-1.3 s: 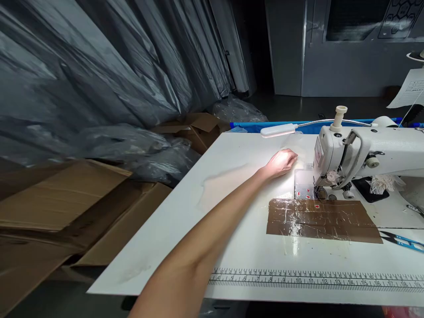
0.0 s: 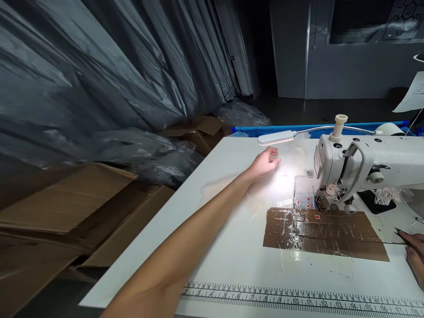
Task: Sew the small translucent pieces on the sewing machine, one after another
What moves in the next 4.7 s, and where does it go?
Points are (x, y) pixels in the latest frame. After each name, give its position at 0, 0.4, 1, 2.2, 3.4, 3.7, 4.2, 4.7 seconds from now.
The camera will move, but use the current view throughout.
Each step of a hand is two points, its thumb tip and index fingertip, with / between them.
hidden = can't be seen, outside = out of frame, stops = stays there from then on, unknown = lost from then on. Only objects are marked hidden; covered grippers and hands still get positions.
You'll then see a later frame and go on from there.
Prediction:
small translucent fabric piece: hidden hidden (232, 188) (320, 239) (316, 222) (301, 233) (306, 225) (304, 226)
left hand: (278, 160)/(279, 153) (223, 184)/(221, 183) (223, 190)/(224, 188) (291, 238)/(307, 209) (300, 219)/(300, 220) (295, 207)/(298, 215) (308, 224)/(298, 205) (301, 220)/(293, 207)

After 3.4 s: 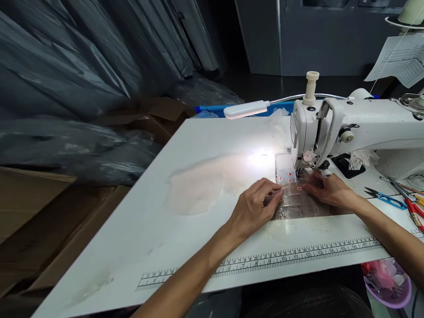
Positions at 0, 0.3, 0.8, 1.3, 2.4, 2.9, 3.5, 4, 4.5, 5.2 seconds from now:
small translucent fabric piece: (297, 193) (283, 203) (288, 197) (286, 198) (287, 197) (287, 197) (293, 194) stops
left hand: (280, 191)/(281, 192) (274, 179)/(279, 188) (289, 196)/(279, 181) (282, 192)/(274, 183) (280, 191)/(275, 182) (280, 191)/(275, 183) (294, 188)/(295, 186) (292, 186)/(297, 178) stops
right hand: (304, 186)/(312, 188) (281, 189)/(280, 192) (305, 196)/(292, 189) (303, 200)/(292, 192) (308, 194)/(294, 189) (310, 202)/(294, 201) (310, 202)/(294, 200) (309, 198)/(295, 190) stops

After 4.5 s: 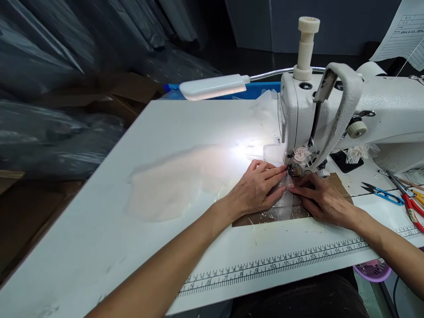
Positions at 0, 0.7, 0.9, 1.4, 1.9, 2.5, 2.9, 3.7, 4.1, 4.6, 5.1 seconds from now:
small translucent fabric piece: (284, 191) (285, 191) (285, 189) (287, 190) (287, 189) (287, 188) (286, 183) (285, 182) (283, 179) (283, 181) (283, 175)
left hand: (285, 185)/(289, 177) (285, 187)/(289, 177) (286, 187)/(290, 176) (288, 188)/(289, 176) (289, 188)/(289, 176) (288, 194)/(290, 186) (288, 186)/(287, 177) (276, 179)/(282, 176) (283, 200)/(289, 199) (286, 205)/(290, 204) (284, 204)/(287, 202)
right hand: (303, 196)/(286, 190) (302, 196)/(287, 190) (303, 196)/(287, 190) (302, 196)/(288, 191) (305, 194)/(289, 191) (303, 195)/(287, 186) (302, 194)/(286, 185) (311, 185)/(296, 180) (305, 177)/(299, 180) (301, 189)/(290, 185) (300, 187)/(289, 180)

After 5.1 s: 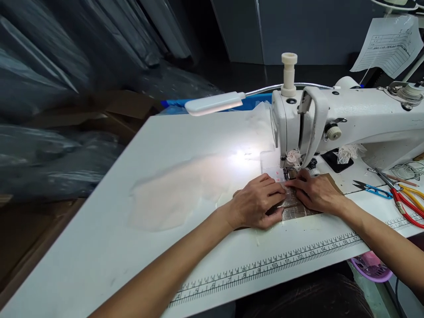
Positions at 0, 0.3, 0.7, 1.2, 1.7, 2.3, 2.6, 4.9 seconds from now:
small translucent fabric piece: (279, 178) (277, 177) (277, 174) (276, 168) (273, 165) (270, 160) (265, 135) hidden
left hand: (282, 205)/(284, 203) (280, 203)/(285, 196) (280, 200)/(285, 188) (281, 195)/(284, 182) (282, 194)/(282, 180) (273, 172)/(276, 162) (268, 129)/(265, 138) (161, 165)/(157, 161)
right hand: (296, 188)/(285, 183) (297, 189)/(284, 182) (295, 189)/(284, 184) (296, 188)/(286, 183) (303, 174)/(302, 181) (304, 179)/(300, 182) (304, 179)/(294, 175) unknown

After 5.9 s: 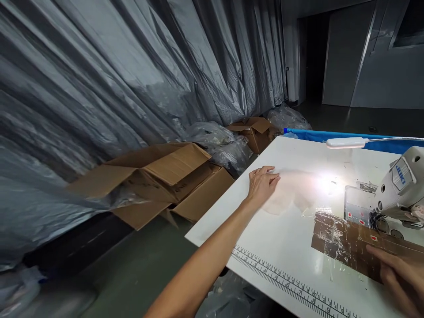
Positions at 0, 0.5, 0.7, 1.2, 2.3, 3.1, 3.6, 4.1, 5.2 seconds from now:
small translucent fabric piece: hidden hidden (278, 185) (316, 202) (362, 260) (381, 247) (384, 255) (357, 237) (356, 239)
left hand: (277, 177)/(280, 178) (274, 176)/(278, 178) (273, 176)/(277, 178) (310, 206)/(313, 213) (309, 188)/(312, 179) (354, 233)/(357, 223) (367, 249)/(363, 230) (353, 242)/(349, 221) (354, 236)/(343, 211)

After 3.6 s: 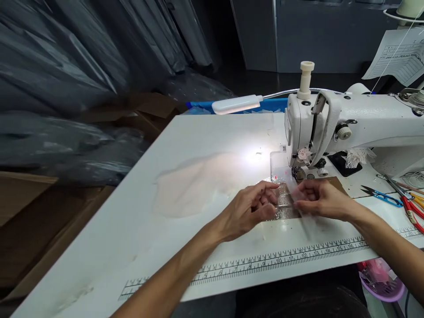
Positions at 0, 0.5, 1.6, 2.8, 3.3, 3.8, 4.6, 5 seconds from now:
small translucent fabric piece: (296, 201) (281, 197) (280, 198) (279, 197) (288, 196) (289, 194) stops
left hand: (279, 206)/(283, 189) (276, 203)/(274, 185) (276, 197)/(268, 179) (271, 190)/(267, 176) (291, 195)/(292, 186) (290, 187)/(293, 176) (290, 189)/(293, 179) (290, 189)/(294, 180)
right hand: (290, 207)/(291, 199) (302, 203)/(288, 197) (301, 200)/(288, 196) (305, 209)/(291, 208) (306, 206)/(291, 207) (305, 197)/(291, 189) stops

